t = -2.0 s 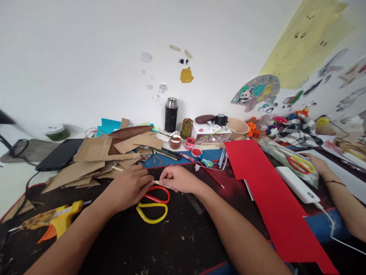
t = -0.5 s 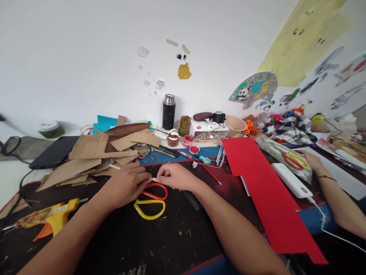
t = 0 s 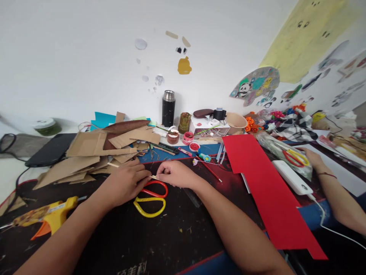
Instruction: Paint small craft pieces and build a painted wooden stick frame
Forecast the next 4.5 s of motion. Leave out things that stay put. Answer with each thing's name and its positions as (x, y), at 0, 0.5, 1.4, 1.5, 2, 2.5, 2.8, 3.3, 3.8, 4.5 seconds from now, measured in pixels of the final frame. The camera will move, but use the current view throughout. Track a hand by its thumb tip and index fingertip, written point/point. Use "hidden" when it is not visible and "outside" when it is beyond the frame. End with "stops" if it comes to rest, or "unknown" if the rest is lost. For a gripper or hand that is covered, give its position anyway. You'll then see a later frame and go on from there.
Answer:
long thin wooden stick: (151, 176) (151, 175) (152, 176) (152, 175) (152, 176) (152, 176) (152, 176) (152, 176) (152, 175) (143, 167)
short wooden stick piece: (156, 178) (156, 176) (159, 178) (158, 178) (158, 178) (159, 177) (159, 177) (158, 178) (159, 177) (164, 161)
left hand: (151, 176)/(150, 180) (152, 176)/(151, 180) (152, 177)/(150, 181) (152, 177)/(151, 180) (152, 177)/(151, 179) (152, 177)/(150, 180) (152, 177)/(150, 179) (152, 176)/(150, 180) (151, 176)/(150, 180) (143, 168)/(143, 170)
right hand: (157, 177)/(158, 178) (157, 176)/(158, 178) (158, 175)/(158, 179) (158, 175)/(158, 178) (158, 176)/(158, 179) (157, 175)/(158, 179) (157, 176)/(159, 179) (157, 176)/(159, 179) (157, 175)/(159, 178) (162, 159)/(165, 163)

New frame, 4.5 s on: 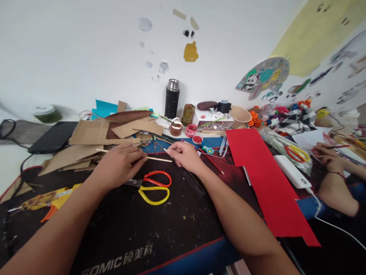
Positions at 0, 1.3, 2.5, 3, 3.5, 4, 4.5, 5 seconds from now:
long thin wooden stick: (147, 157) (134, 144) (133, 144) (131, 141) (136, 144) (133, 142) (119, 133) (121, 135)
scissors with red and yellow handles: (144, 185) (142, 184) (153, 185) (161, 177) (156, 170) (152, 168) (155, 151) (157, 163)
short wooden stick piece: (168, 152) hidden (160, 173) (160, 173) (160, 173) (160, 173) (160, 173) hidden
left hand: (147, 158)/(147, 161) (136, 144)/(137, 144) (133, 143)/(139, 146) (130, 140)/(139, 143) (137, 144)/(143, 152) (134, 143)/(140, 148) (120, 134)/(125, 137) (123, 136)/(127, 138)
right hand: (166, 151)/(168, 154) (142, 191)/(147, 182) (156, 201)/(154, 191) (150, 185)/(163, 181) (151, 169)/(154, 171) (148, 156)/(136, 164) (158, 133)/(138, 147) (138, 161)/(142, 163)

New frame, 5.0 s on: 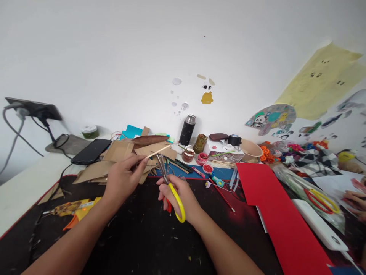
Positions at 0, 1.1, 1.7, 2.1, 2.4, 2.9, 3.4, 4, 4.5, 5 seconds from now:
long thin wooden stick: (145, 158) (156, 167) (156, 168) (157, 167) (155, 166) (155, 168) (151, 168) (153, 168) (153, 169) (150, 171)
left hand: (147, 159)/(149, 161) (156, 169)/(155, 171) (154, 169)/(153, 172) (156, 168)/(157, 167) (152, 169)/(154, 167) (154, 168)/(149, 179) (155, 168)/(157, 165) (151, 170)/(155, 168) (153, 171)/(155, 173) (153, 170)/(146, 181)
right hand: (157, 183)/(157, 185) (153, 191)/(157, 193) (151, 193)/(158, 193) (159, 189)/(162, 192) (164, 186)/(164, 189) (165, 189)/(165, 191) (167, 185)/(166, 187) (165, 187)/(164, 190) (164, 187)/(164, 191) (163, 191)/(162, 192)

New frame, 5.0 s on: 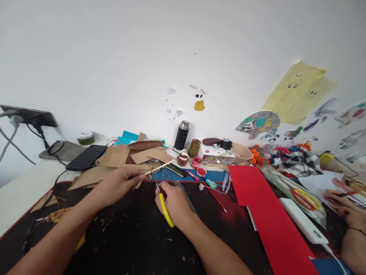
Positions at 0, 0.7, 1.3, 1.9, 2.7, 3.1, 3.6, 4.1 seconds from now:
left hand: (148, 174)/(141, 185) (147, 173)/(151, 172) (147, 172)/(150, 173) (144, 172)/(149, 168) (142, 173)/(149, 170) (142, 173)/(149, 171) stops
right hand: (158, 194)/(158, 196) (158, 192)/(158, 195) (156, 192)/(157, 195) (151, 196)/(155, 192) (142, 208)/(152, 192) (141, 209)/(152, 192) (144, 198)/(153, 196) (149, 194)/(156, 199)

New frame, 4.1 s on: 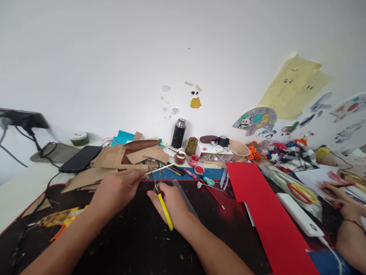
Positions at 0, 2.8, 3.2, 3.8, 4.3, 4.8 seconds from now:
left hand: (141, 176)/(146, 174) (143, 175)/(144, 180) (142, 175)/(145, 177) stops
right hand: (146, 194)/(154, 199) (150, 194)/(151, 198) (150, 195)/(152, 199) (142, 201)/(151, 195) (149, 196)/(151, 198) (149, 196)/(152, 197)

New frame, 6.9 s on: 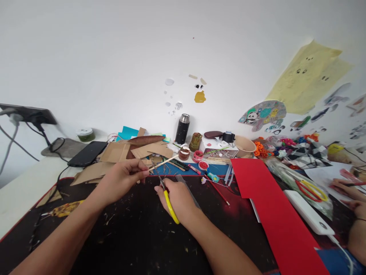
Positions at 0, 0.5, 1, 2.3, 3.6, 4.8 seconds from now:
long thin wooden stick: (150, 170) (152, 167) (152, 166) (153, 169) (139, 157) (116, 143)
scissors with red and yellow handles: (166, 192) (167, 191) (167, 190) (166, 193) (168, 187) (141, 219)
left hand: (150, 170)/(146, 178) (150, 169)/(153, 174) (147, 169)/(151, 166) (148, 172)/(151, 171) (144, 156)/(141, 162) (121, 144)/(122, 148)
right hand: (156, 188)/(160, 192) (158, 187)/(160, 191) (156, 188)/(160, 192) (152, 190)/(158, 194) (158, 184)/(160, 189) (136, 231)/(146, 212)

